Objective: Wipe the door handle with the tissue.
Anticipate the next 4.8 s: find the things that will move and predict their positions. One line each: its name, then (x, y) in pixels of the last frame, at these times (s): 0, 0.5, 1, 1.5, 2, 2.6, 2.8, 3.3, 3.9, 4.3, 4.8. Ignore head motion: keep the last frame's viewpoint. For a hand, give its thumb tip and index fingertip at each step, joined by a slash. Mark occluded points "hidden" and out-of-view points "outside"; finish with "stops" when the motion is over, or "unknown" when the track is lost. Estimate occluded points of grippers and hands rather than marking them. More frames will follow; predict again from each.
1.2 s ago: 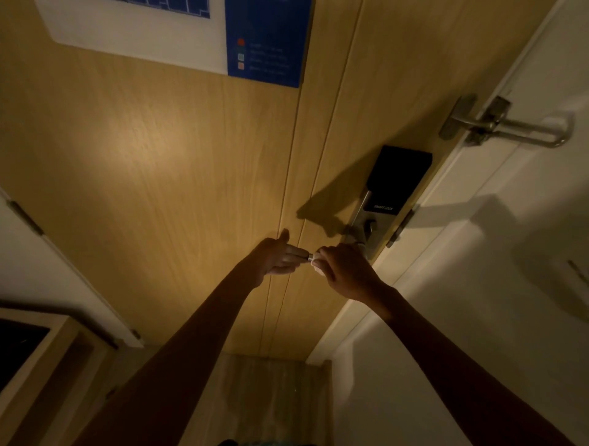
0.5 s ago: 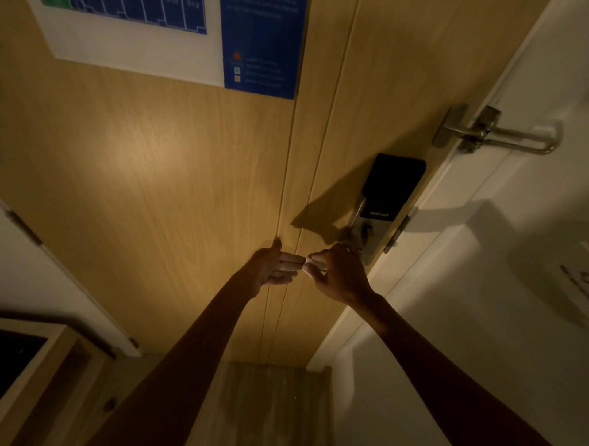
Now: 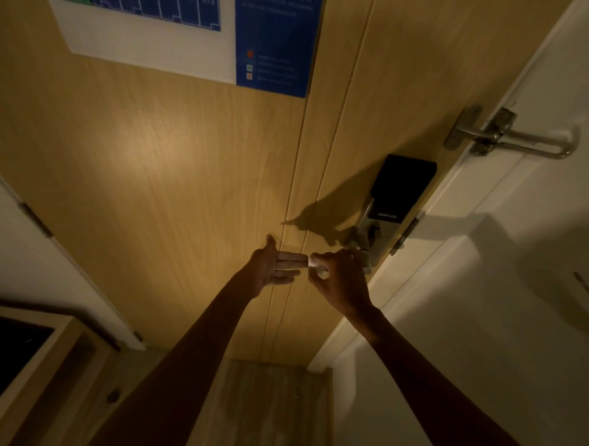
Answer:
crumpled white tissue: (318, 266) (321, 266) (335, 268) (350, 269) (377, 275) (362, 273) (382, 278) (358, 268) (330, 270) (333, 266) (360, 265)
left hand: (271, 236)/(305, 263) (272, 235)/(305, 264) (281, 237)/(308, 266) (289, 232)/(311, 265) (290, 229)/(313, 264) (293, 231)/(313, 264) (298, 233)/(313, 264) (298, 232)/(311, 264) (295, 235)/(311, 263) stops
right hand: (306, 267)/(311, 257) (313, 259)/(318, 260) (331, 272)/(333, 268) (350, 276)/(353, 265) (376, 268)/(375, 274) (366, 268)/(358, 276) (377, 274)/(378, 274) (352, 279)/(357, 258) (327, 280)/(332, 256) (334, 279)/(331, 258) (368, 284)/(361, 257)

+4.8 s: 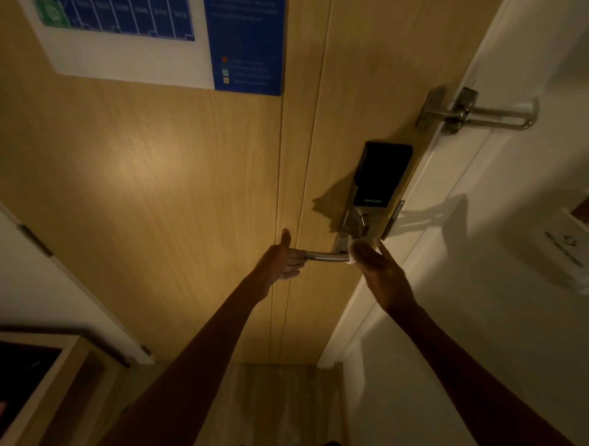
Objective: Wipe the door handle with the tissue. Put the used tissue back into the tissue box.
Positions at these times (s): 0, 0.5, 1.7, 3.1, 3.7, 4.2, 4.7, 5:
crumpled white tissue: (353, 252) (318, 257) (353, 263) (333, 263) (350, 261) (321, 265) (281, 263) (188, 317)
left hand: (288, 231)/(307, 256) (282, 233)/(306, 258) (282, 233)/(307, 258) (282, 231)/(305, 256) (283, 234)/(307, 258) (283, 234)/(307, 259) (230, 289)/(236, 294) (112, 360)/(119, 359)
right hand: (363, 270)/(353, 244) (314, 257)/(320, 258) (354, 263)/(348, 261) (332, 265)/(330, 266) (348, 272)/(351, 253) (326, 277)/(322, 255) (271, 265)/(272, 254) (179, 321)/(181, 313)

